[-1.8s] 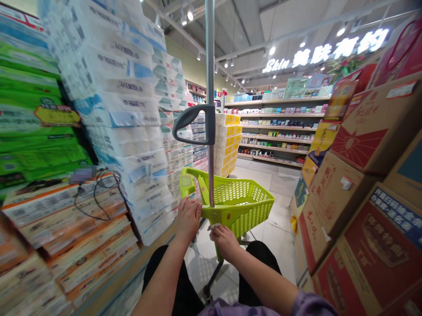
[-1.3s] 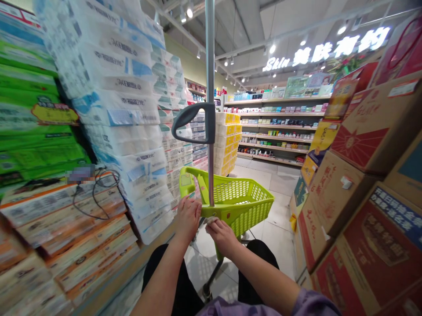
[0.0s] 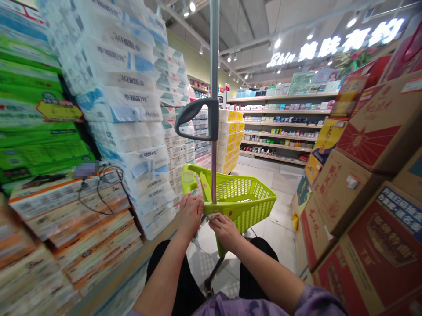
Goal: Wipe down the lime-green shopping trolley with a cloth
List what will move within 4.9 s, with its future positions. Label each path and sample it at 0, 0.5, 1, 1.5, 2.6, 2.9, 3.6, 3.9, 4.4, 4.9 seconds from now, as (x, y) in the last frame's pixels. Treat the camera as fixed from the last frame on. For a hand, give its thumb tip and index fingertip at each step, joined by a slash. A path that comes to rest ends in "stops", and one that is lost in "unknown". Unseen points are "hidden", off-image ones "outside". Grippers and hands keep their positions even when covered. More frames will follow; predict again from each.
lime-green shopping trolley: (231, 202) (232, 201) (231, 201) (232, 201) (231, 201) (230, 199) (230, 200) (230, 203) (227, 206) (223, 205)
small grey-white cloth: hidden (216, 207) (212, 206) (217, 207) (235, 208) (225, 208) (229, 208) (225, 212) (218, 213) (224, 210)
left hand: (201, 203)/(204, 204) (202, 203)/(204, 204) (201, 204)/(204, 203) (202, 204)/(204, 204) (201, 204)/(204, 203) (201, 203)/(202, 203) (197, 201)/(200, 202) (192, 201)/(195, 201) (182, 200)/(183, 193) (198, 212)/(204, 200)

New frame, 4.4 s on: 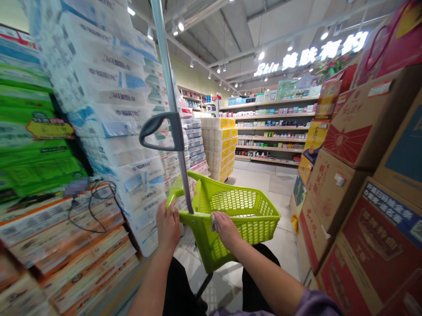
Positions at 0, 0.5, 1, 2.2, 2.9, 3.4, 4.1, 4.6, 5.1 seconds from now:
small grey-white cloth: (214, 221) (221, 218) (212, 219) (190, 208) (206, 217) (209, 219) (228, 218) (231, 217) (247, 218)
left hand: (176, 211)/(177, 204) (194, 222)/(200, 210) (196, 222)/(202, 209) (199, 225)/(202, 215) (203, 222)/(202, 211) (202, 224)/(205, 213) (202, 224)/(206, 212) stops
right hand: (217, 222)/(210, 214) (224, 219)/(218, 212) (218, 222)/(211, 210) (191, 204)/(189, 208) (213, 222)/(205, 210) (212, 225)/(206, 210) (230, 221)/(223, 213) (234, 219)/(227, 212) (249, 219)/(244, 215)

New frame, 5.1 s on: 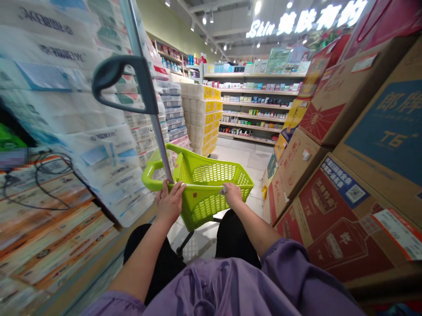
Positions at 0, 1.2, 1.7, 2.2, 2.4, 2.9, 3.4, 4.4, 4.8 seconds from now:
lime-green shopping trolley: (202, 186) (187, 184) (189, 188) (188, 196) (185, 195) (181, 193) (178, 191) (184, 187) (189, 185)
small grey-white cloth: (224, 190) (206, 191) (206, 198) (205, 206) (189, 200) (147, 213) (158, 209) (168, 200) (177, 199)
left hand: (179, 196)/(185, 185) (162, 184)/(168, 174) (159, 192)/(166, 180) (155, 197)/(162, 185) (166, 201)/(166, 188) (142, 211)/(138, 206) (172, 212)/(169, 200) (179, 207)/(173, 194) (183, 207)/(177, 192)
right hand: (225, 191)/(221, 187) (211, 194)/(206, 186) (208, 199)/(208, 197) (209, 208)/(204, 196) (196, 204)/(190, 189) (190, 207)/(180, 198) (189, 210)/(178, 199) (189, 206)/(181, 194) (192, 205)/(184, 191)

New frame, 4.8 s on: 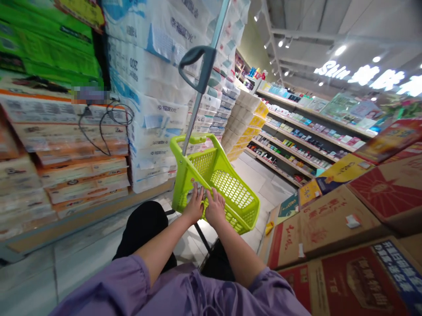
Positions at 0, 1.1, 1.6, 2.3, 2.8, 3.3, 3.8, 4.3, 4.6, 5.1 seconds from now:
small grey-white cloth: (196, 193) (197, 190) (202, 192) (199, 192) (205, 197) (208, 198) (213, 201) (215, 204) (215, 205) (213, 202)
left hand: (199, 203)/(200, 187) (202, 201)/(201, 184) (204, 204)/(207, 188) (198, 204)/(207, 192) (202, 208)/(213, 196) (206, 211)/(216, 198) (209, 213)/(221, 202) (212, 215)/(225, 206) (211, 216)/(225, 209) (209, 210)/(221, 199)
right hand: (209, 207)/(207, 189) (215, 207)/(212, 189) (214, 206)/(213, 190) (214, 207)/(213, 190) (226, 212)/(221, 197) (227, 211)/(226, 198) (227, 212)/(229, 200) (229, 215)/(229, 202) (229, 214)/(229, 202) (225, 211)/(230, 200)

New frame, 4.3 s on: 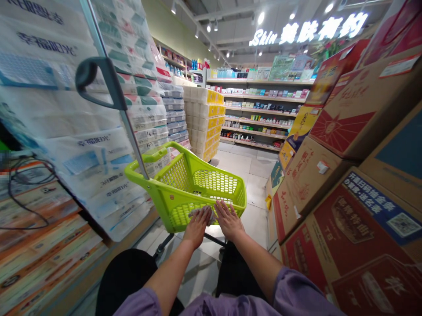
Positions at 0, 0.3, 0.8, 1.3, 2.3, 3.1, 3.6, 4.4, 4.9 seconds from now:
lime-green shopping trolley: (191, 191) (192, 190) (191, 192) (191, 189) (191, 191) (187, 192) (183, 193) (184, 186) (186, 183)
small grey-white cloth: (201, 214) (202, 216) (198, 214) (202, 218) hidden (191, 204) (188, 209) (194, 199) (197, 203)
left hand: (203, 227)/(212, 212) (202, 229)/(212, 214) (197, 224)/(205, 207) (198, 223)/(204, 207) (194, 231)/(199, 224) (173, 198)/(181, 189) (173, 220)/(175, 206) (178, 213)/(178, 200) (183, 214)/(186, 201)
right hand: (220, 218)/(214, 206) (219, 218)/(214, 206) (213, 217)/(215, 203) (211, 214)/(214, 201) unknown

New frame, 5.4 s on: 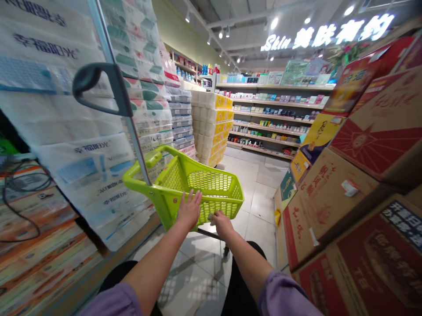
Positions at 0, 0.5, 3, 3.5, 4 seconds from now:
lime-green shopping trolley: (188, 190) (187, 198) (212, 209) (214, 207) (213, 202)
small grey-white cloth: (212, 218) (207, 207) (205, 234) (204, 232) (209, 230)
left hand: (200, 208)/(202, 195) (197, 216)/(200, 203) unknown
right hand: (212, 219)/(207, 216) (212, 213)/(205, 203) (213, 248)/(198, 238) (211, 245)/(197, 235) (205, 249)/(200, 240)

